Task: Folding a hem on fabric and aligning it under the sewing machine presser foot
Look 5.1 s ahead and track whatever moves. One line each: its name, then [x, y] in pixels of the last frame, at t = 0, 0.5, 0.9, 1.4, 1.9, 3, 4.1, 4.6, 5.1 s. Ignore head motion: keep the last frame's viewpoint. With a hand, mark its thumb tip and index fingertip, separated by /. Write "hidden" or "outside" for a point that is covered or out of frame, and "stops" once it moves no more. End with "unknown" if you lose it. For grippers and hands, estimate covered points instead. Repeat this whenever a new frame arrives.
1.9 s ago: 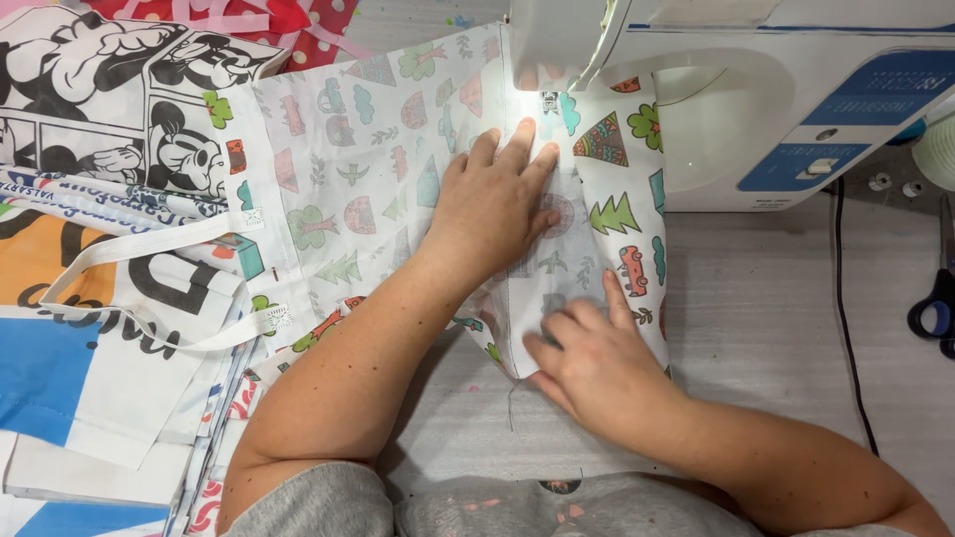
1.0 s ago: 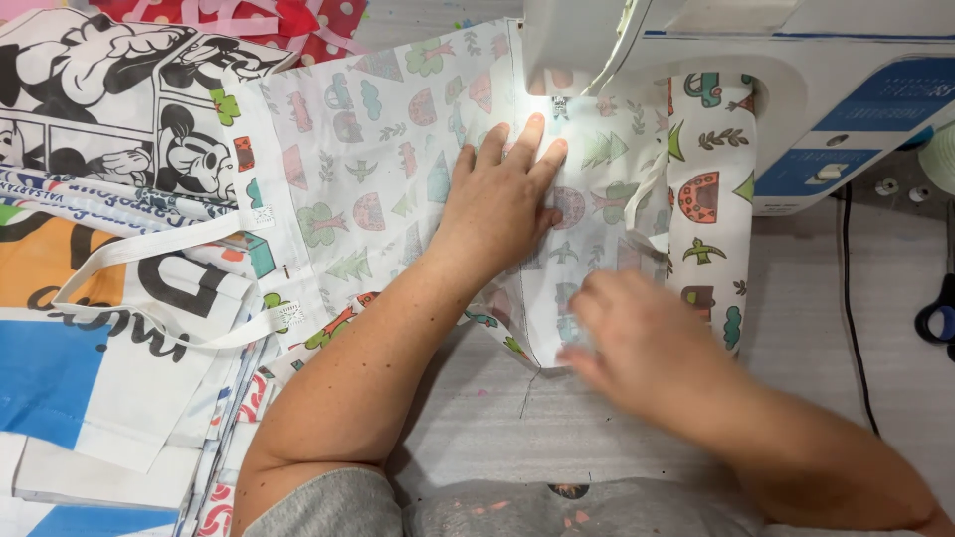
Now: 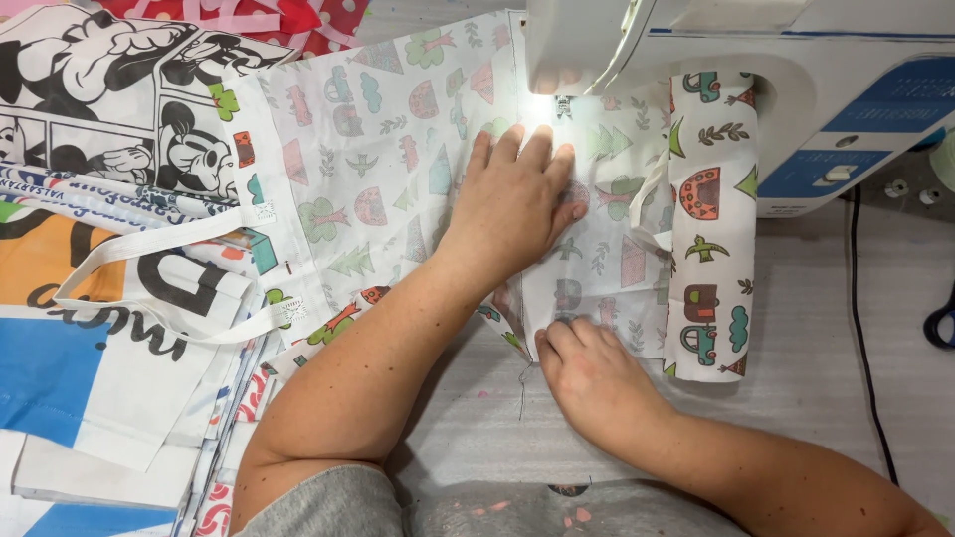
white camping-print fabric bag with handles: [491, 198] [492, 196] [493, 195] [492, 192] [492, 189] [492, 182] [492, 175] stops
left hand: [583, 204]/[566, 151] [578, 207]/[565, 142] [578, 207]/[565, 142] [565, 198]/[566, 143] [568, 195]/[565, 141] [573, 193]/[565, 137] [565, 195]/[563, 142] stops
right hand: [555, 367]/[544, 341] [548, 363]/[552, 356] [548, 361]/[550, 348] [550, 360]/[549, 345] [547, 356]/[548, 341] [542, 355]/[540, 333] [545, 347]/[541, 325] [543, 343]/[539, 318] [541, 338]/[537, 312]

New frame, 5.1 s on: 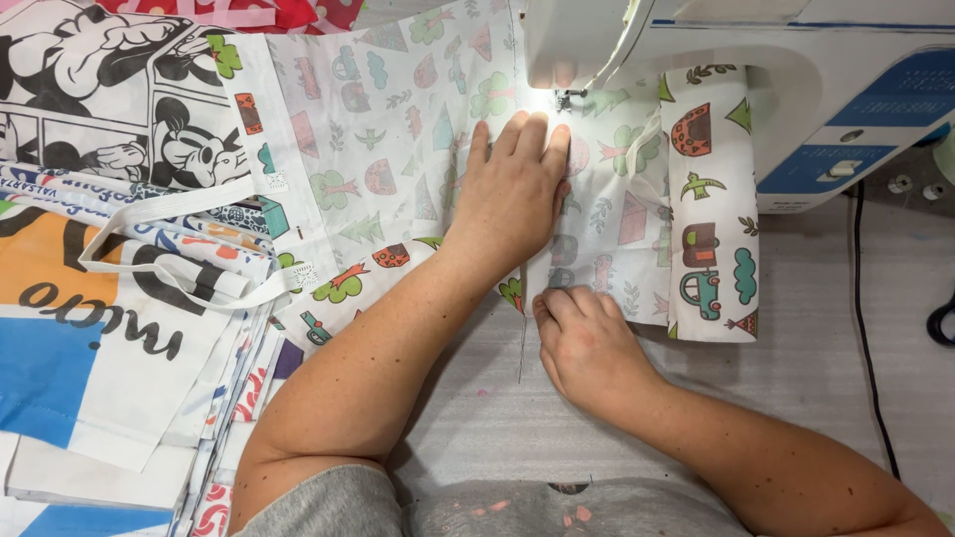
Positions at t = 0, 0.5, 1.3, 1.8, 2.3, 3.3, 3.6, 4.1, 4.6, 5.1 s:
white camping-print fabric bag with handles: [492, 166] [492, 163] [491, 157] [490, 153] [489, 151] [487, 149] [487, 148] [486, 144] stops
left hand: [565, 183]/[561, 131] [566, 180]/[560, 140] [561, 187]/[559, 139] [558, 181]/[559, 138] [557, 180]/[558, 137] [562, 191]/[570, 144] [564, 181]/[571, 157] [554, 179]/[569, 155] [559, 184]/[569, 148] [562, 187]/[567, 140]
right hand: [541, 336]/[537, 309] [542, 333]/[537, 306] [538, 323]/[536, 299] [538, 318]/[537, 296] [536, 314]/[536, 293] [533, 308]/[535, 283] [530, 307]/[536, 280] [526, 307]/[535, 280] [520, 309]/[533, 274] [522, 309]/[534, 271]

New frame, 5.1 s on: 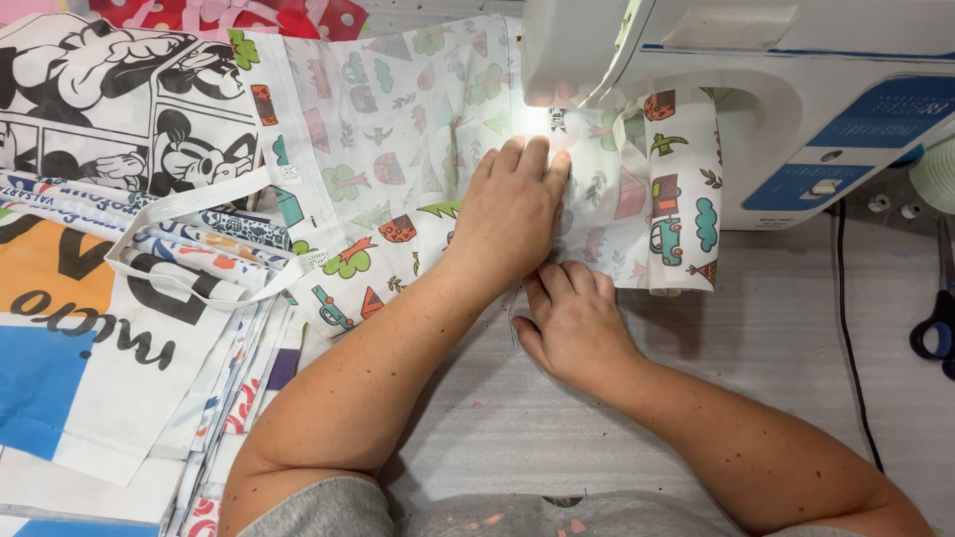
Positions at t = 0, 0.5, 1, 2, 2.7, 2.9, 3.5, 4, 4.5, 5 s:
white camping-print fabric bag with handles: [482, 154] [483, 152] [482, 149] [483, 142] [485, 140] [487, 137] [486, 135] stops
left hand: [556, 202]/[562, 157] [550, 195]/[558, 171] [548, 192]/[559, 166] [545, 190]/[555, 180] [547, 186]/[558, 171] [552, 186]/[558, 173] [558, 184]/[559, 164] [556, 181]/[563, 156] [555, 182]/[559, 171] [547, 187]/[560, 167]
right hand: [516, 321]/[528, 284] [517, 320]/[534, 297] [516, 318]/[531, 285] [510, 316]/[533, 263] [509, 305]/[535, 256] [522, 307]/[545, 253] [521, 286]/[536, 252] stops

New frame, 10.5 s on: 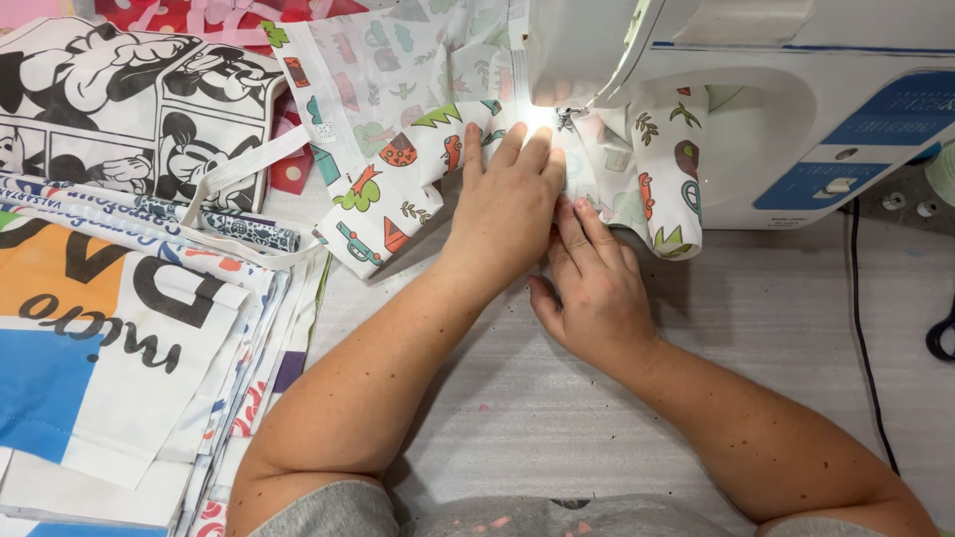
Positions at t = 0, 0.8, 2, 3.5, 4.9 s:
left hand: [554, 199]/[559, 152] [553, 187]/[556, 157] [552, 178]/[551, 170] [551, 206]/[551, 166] [556, 195]/[550, 147]
right hand: [534, 280]/[547, 232] [644, 168]/[658, 131] [581, 196]/[564, 171] [566, 198]/[563, 157] [565, 188]/[568, 147]

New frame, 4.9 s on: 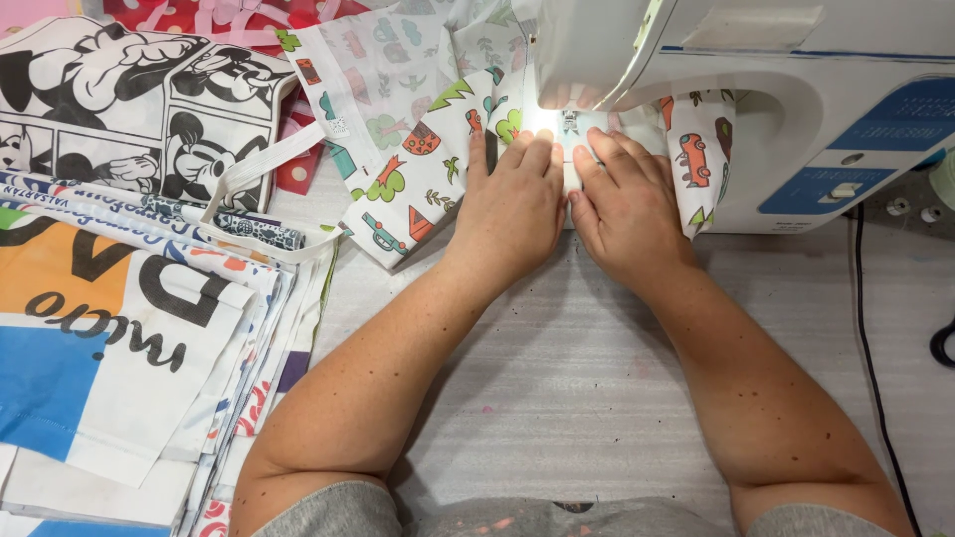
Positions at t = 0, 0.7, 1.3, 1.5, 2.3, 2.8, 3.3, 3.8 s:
left hand: [561, 198]/[555, 150] [566, 193]/[556, 143] [568, 189]/[557, 136] [567, 189]/[556, 135] [567, 190]/[555, 129] stops
right hand: [571, 191]/[574, 150] [573, 188]/[582, 144] [575, 185]/[586, 140] [574, 183]/[587, 137] [575, 182]/[586, 133] stops

